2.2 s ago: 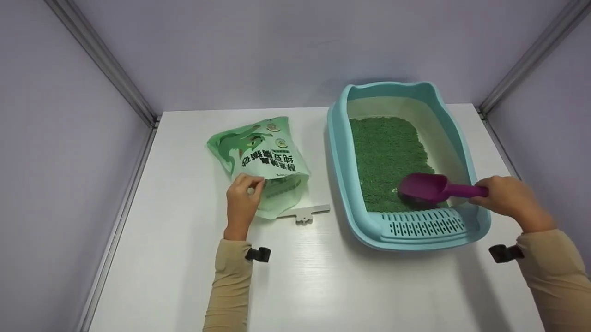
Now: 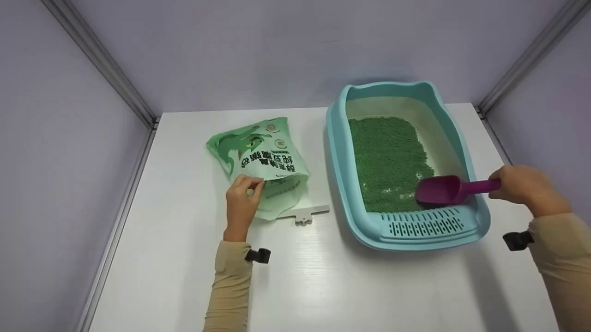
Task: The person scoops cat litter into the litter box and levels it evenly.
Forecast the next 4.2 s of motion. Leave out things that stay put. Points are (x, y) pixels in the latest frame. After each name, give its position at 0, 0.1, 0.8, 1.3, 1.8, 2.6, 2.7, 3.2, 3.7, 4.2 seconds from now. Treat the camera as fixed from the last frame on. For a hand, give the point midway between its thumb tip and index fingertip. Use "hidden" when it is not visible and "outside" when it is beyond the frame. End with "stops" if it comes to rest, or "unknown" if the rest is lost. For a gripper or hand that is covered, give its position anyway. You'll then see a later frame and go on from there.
purple plastic scoop: hidden (450, 188) (441, 184) (404, 191) (425, 183) (431, 182) (425, 173) (385, 168) (429, 179) (439, 182)

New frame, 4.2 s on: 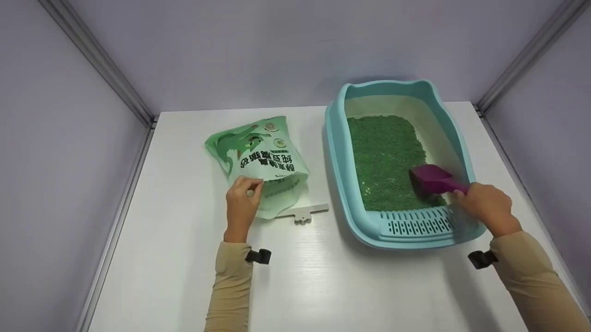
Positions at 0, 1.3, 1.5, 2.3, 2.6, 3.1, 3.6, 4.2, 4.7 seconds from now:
purple plastic scoop: (438, 181) (406, 176) (397, 174) (344, 200) (329, 210) (300, 241) (290, 250) stops
left hand: (265, 181) (263, 183) (261, 185) (244, 197) (240, 201) (236, 203) stops
right hand: (462, 197) (438, 208) (431, 208) (384, 225) (370, 232) (341, 253) (328, 258) stops

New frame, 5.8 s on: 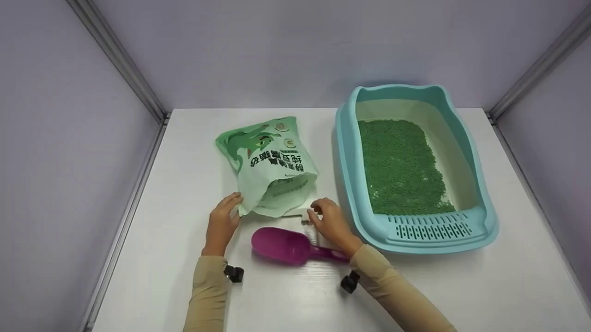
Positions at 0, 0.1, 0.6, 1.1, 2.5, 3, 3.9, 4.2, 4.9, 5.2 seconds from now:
left hand: (243, 202) (243, 202) (241, 201) (239, 202) (224, 198) stops
right hand: (311, 208) (312, 205) (320, 178) (319, 176) (321, 176) (321, 175) (321, 178) (318, 182) (312, 203) (312, 212)

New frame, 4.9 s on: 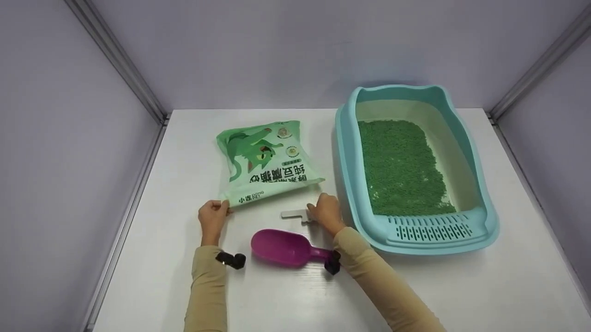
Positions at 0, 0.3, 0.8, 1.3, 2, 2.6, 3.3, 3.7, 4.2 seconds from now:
white bag clip: (304, 215) (306, 214) (306, 213) (303, 207) (293, 202) (286, 196) (279, 193) stops
right hand: (314, 206) (314, 216) (312, 219) (309, 209) (296, 206) (289, 202) (283, 199) stops

